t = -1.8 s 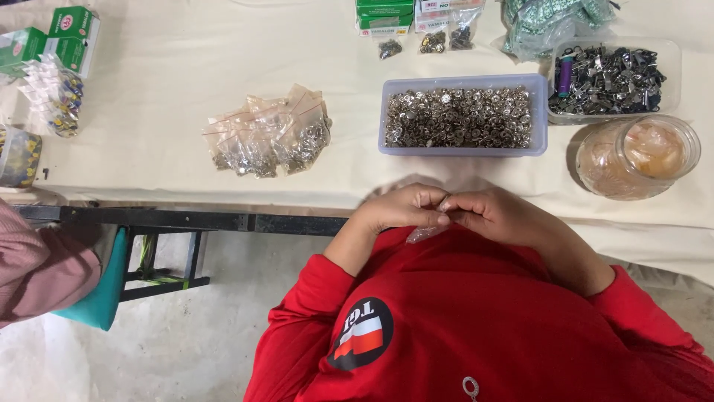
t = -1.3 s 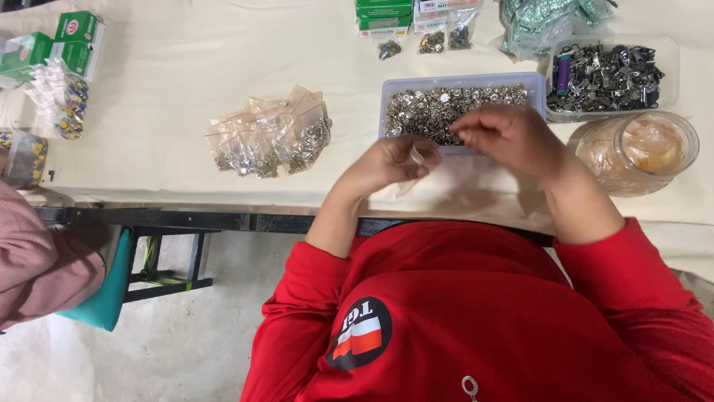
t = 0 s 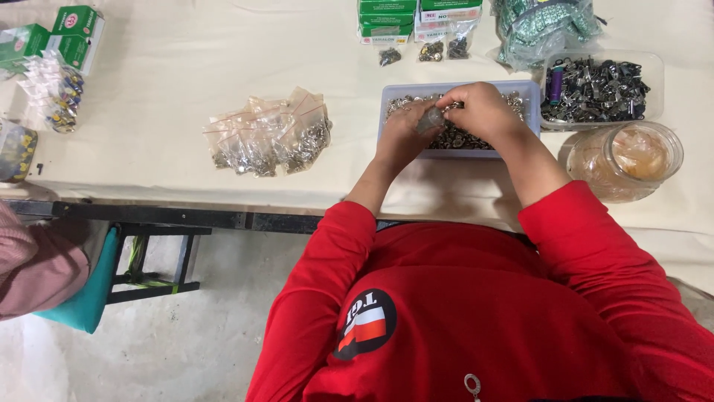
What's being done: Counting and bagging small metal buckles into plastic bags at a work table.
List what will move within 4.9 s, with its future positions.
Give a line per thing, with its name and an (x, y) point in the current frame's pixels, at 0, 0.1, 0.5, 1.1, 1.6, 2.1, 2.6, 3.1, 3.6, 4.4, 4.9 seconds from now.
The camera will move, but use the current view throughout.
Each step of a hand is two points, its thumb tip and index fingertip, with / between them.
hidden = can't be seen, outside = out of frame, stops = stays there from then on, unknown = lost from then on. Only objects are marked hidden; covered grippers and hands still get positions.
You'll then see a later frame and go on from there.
right hand: (449, 113)/(441, 107) (452, 112)/(444, 106) (451, 113)/(440, 109) (448, 109)/(438, 104) (451, 109)/(436, 105) (451, 106)/(436, 103) (451, 111)/(435, 107) (451, 109)/(428, 105) (460, 138)/(459, 129) (452, 114)/(443, 107) (446, 108)/(440, 100)

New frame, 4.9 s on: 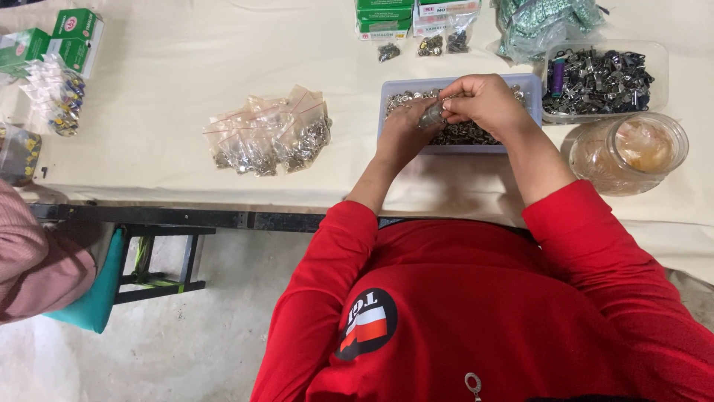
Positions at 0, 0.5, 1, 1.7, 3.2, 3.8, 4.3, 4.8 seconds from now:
right hand: (446, 104)/(439, 96) (445, 105)/(436, 98) (450, 106)/(438, 97) (470, 121)/(465, 117) (456, 104)/(450, 97) (455, 108)/(445, 101) (451, 105)/(438, 102) (460, 129)/(459, 124)

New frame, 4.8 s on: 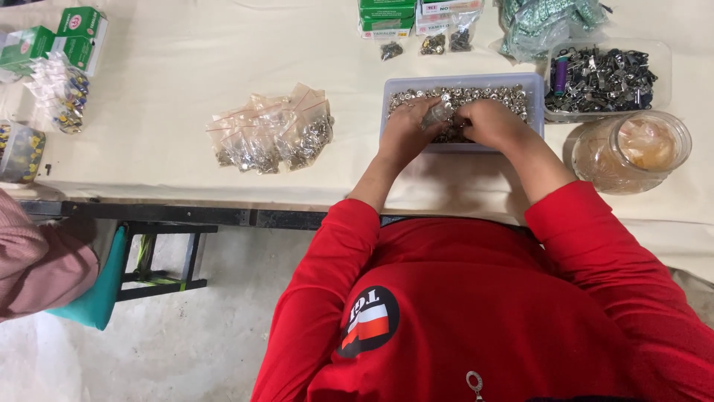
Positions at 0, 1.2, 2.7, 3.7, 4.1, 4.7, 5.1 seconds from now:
small clear zip bag: (438, 113) (434, 113) (447, 114) (320, 128) (313, 135) stops
small clear zip bag: hidden hidden hidden hidden hidden (671, 135) (655, 132)
left hand: (442, 126)/(439, 98) (441, 125)/(440, 98) (457, 141)/(465, 134) (324, 139)/(329, 145) (304, 146)/(290, 126) (344, 126)/(310, 92) (397, 137)/(385, 97)
right hand: (463, 128)/(461, 123) (451, 102)/(450, 98) (456, 117)/(459, 117) (623, 124)/(620, 116) (626, 154)/(633, 125) (659, 143)/(670, 120) (667, 123)/(674, 116)

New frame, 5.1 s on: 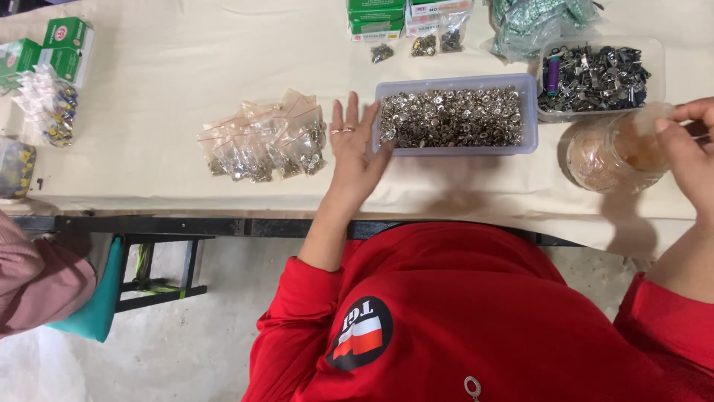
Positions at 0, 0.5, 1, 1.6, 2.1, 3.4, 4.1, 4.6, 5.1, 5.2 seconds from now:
small clear zip bag: (652, 132) (473, 151) (457, 153) (455, 155) (448, 147) (426, 111) (424, 102) (431, 109) stops
left hand: (391, 142)/(378, 103) (460, 165)/(461, 166) (434, 147)/(437, 144) (419, 162)/(422, 141) (460, 189)/(444, 115) (441, 126)/(431, 95) (440, 111)/(429, 86) (450, 120)/(439, 94) stops
right hand: (664, 123)/(671, 115) (488, 146)/(494, 139) (476, 148)/(481, 143) (489, 141)/(495, 139) (467, 149)/(466, 152) (467, 143)/(453, 111) (471, 116)/(468, 106) (473, 102)/(470, 90) (455, 99)/(451, 85) (457, 97)/(452, 83)

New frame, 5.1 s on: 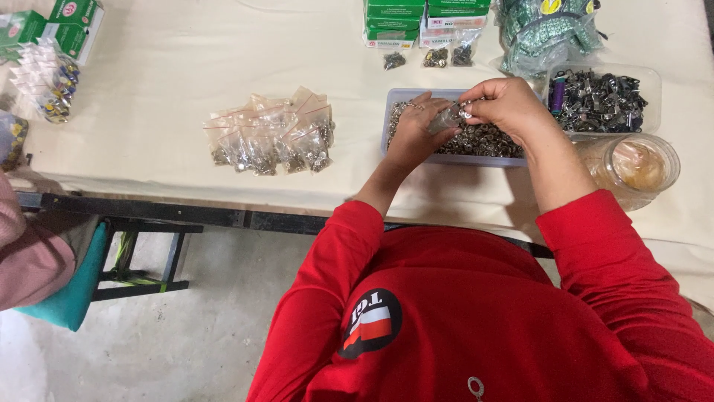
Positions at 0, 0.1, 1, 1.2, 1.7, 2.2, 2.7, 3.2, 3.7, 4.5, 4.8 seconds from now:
right hand: (466, 109)/(462, 96) (468, 108)/(464, 94) (462, 110)/(456, 102) (466, 105)/(462, 96) (461, 103)/(458, 96) (470, 108)/(460, 98) (478, 104)/(468, 99) (479, 135)/(474, 129) (468, 114)/(462, 109) (464, 116)/(459, 108) (468, 110)/(462, 104)

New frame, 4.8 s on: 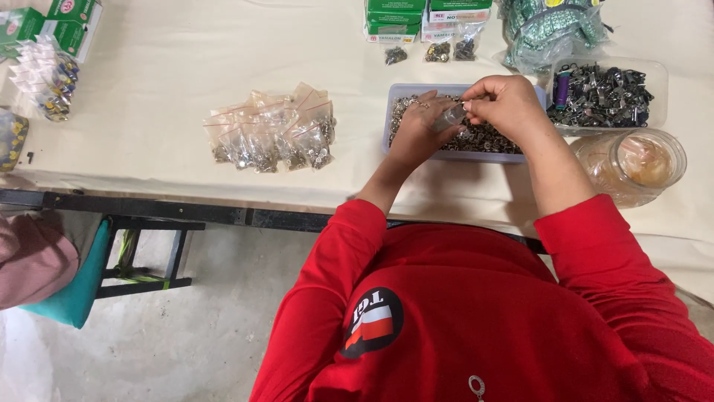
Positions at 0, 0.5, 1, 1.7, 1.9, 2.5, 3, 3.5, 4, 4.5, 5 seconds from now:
right hand: (471, 106)/(465, 100) (472, 107)/(462, 99) (493, 109)/(486, 98) (479, 105)/(480, 96) (464, 112)/(457, 104) (466, 112)/(458, 98) (464, 107)/(455, 104) (467, 108)/(459, 102) (483, 122)/(472, 109) (482, 109)/(480, 104) (462, 112)/(454, 107)

